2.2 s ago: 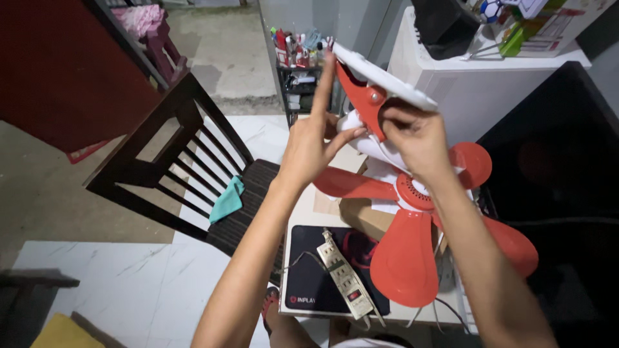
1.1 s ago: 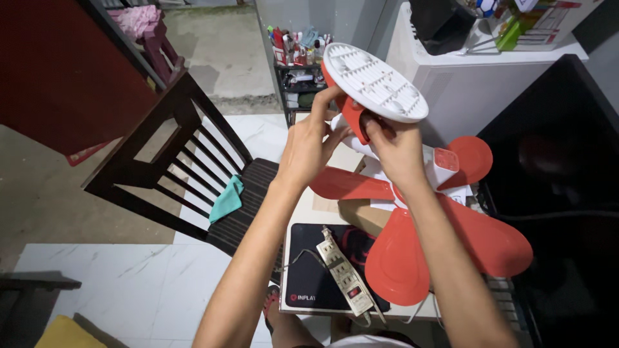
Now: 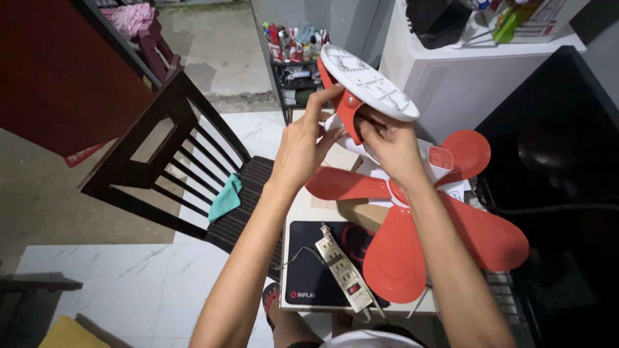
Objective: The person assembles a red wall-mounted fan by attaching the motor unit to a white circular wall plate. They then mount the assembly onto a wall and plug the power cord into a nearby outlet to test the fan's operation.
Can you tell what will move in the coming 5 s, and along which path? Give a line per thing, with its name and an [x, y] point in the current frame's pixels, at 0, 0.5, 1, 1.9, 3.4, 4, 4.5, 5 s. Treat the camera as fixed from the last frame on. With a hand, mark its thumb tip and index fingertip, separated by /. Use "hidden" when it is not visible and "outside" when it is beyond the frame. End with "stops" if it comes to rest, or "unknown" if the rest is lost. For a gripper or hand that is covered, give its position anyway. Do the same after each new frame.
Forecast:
red and white fan with round wall plate: [404, 172] [405, 172] [405, 175] [407, 176] [410, 181] stops
left hand: [344, 129]/[334, 84] [346, 130]/[334, 83] [349, 133]/[334, 84] [356, 126]/[343, 78] [356, 142]/[337, 93] stops
right hand: [360, 124]/[358, 108] [364, 123]/[358, 112] [364, 125]/[362, 106] [367, 118]/[364, 109] [366, 125]/[365, 124] [367, 124]/[369, 122] [395, 131]/[378, 127] [395, 134]/[380, 119]

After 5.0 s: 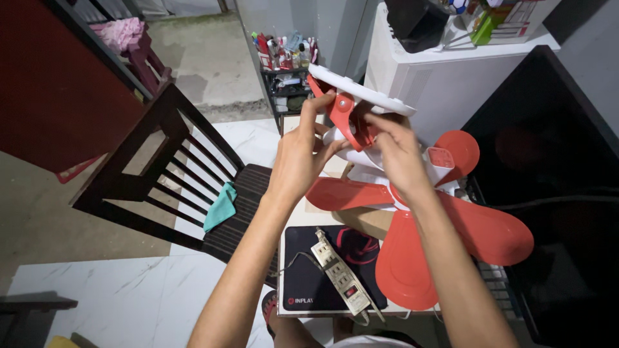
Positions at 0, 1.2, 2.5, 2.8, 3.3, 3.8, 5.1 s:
left hand: [346, 146]/[327, 95] [347, 145]/[330, 96] [350, 149]/[333, 97] [344, 148]/[331, 99] [350, 149]/[334, 103] stops
right hand: [382, 136]/[367, 122] [358, 134]/[362, 124] [365, 130]/[367, 122] [360, 131]/[361, 128] [363, 142]/[366, 122] stops

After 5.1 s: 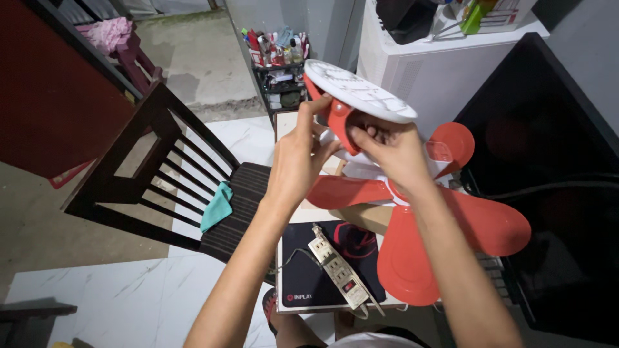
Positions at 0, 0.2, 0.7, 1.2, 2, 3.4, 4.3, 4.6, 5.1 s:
red and white fan with round wall plate: [400, 176] [400, 177] [403, 177] [402, 179] [404, 178] [402, 180] [398, 181] [400, 182] [379, 182]
left hand: [340, 143]/[324, 96] [344, 143]/[328, 95] [346, 141]/[330, 93] [345, 145]/[329, 97] [346, 143]/[332, 98] [346, 143]/[332, 98] [336, 149]/[316, 111] [314, 169]/[279, 133] [258, 172]/[171, 115]
right hand: [354, 133]/[358, 119] [359, 131]/[359, 114] [361, 134]/[361, 116] [362, 133]/[361, 115] [361, 133]/[361, 118] [364, 135]/[365, 114] [383, 143]/[382, 126] [413, 198]/[449, 156] [371, 187]/[397, 158]

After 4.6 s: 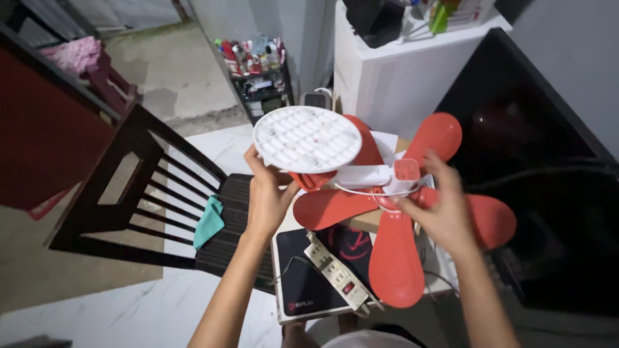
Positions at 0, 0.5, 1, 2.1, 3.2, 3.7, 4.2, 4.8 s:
red and white fan with round wall plate: [387, 184] [366, 187] [387, 291] hidden hidden hidden hidden hidden
left hand: [301, 179]/[263, 148] [245, 190]/[150, 144] [229, 186]/[171, 116] unknown
right hand: [401, 198]/[431, 154] [359, 194]/[381, 162] [359, 279]/[430, 220] unknown

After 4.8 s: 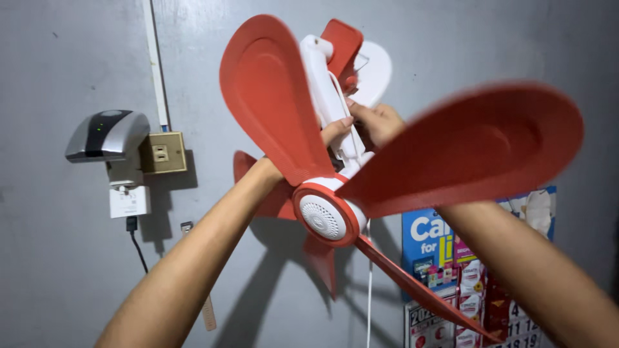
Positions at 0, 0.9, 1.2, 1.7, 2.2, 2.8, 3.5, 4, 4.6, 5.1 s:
red and white fan with round wall plate: [334, 164] [312, 177] [294, 129] [382, 102] [347, 40] outside outside outside stops
left hand: [348, 124]/[346, 113] [357, 139]/[361, 124] [339, 101]/[355, 92] [364, 80]/[384, 68] [432, 248]/[420, 235] outside outside outside outside outside
right hand: [350, 103]/[337, 117] [444, 86]/[438, 78] [457, 95]/[458, 99] [433, 95]/[430, 111] [412, 59]/[407, 75] [379, 2]/[375, 18] [342, 20]/outside [349, 33]/[366, 15] stops

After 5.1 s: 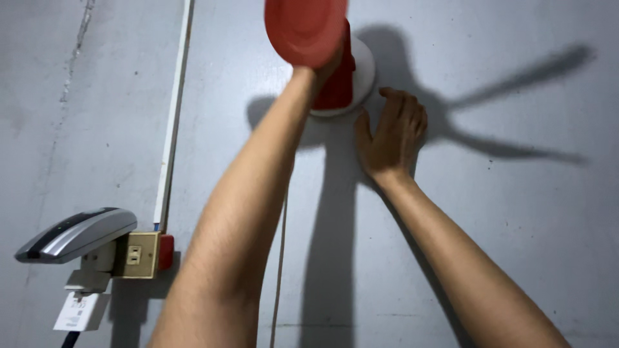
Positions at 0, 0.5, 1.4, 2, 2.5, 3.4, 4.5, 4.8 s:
red and white fan with round wall plate: [319, 43] [329, 43] outside outside outside hidden hidden hidden
white fan power cord with plug: [281, 251] [281, 251] [235, 292] outside outside outside outside outside
left hand: [343, 56]/[315, 27] [357, 69]/[329, 37] [302, 198]/[296, 178] outside outside outside outside outside
right hand: [364, 115]/[384, 91] [369, 110]/[390, 87] [330, 158]/[344, 147] outside outside outside [111, 254]/[118, 256] [100, 255]/[105, 257]

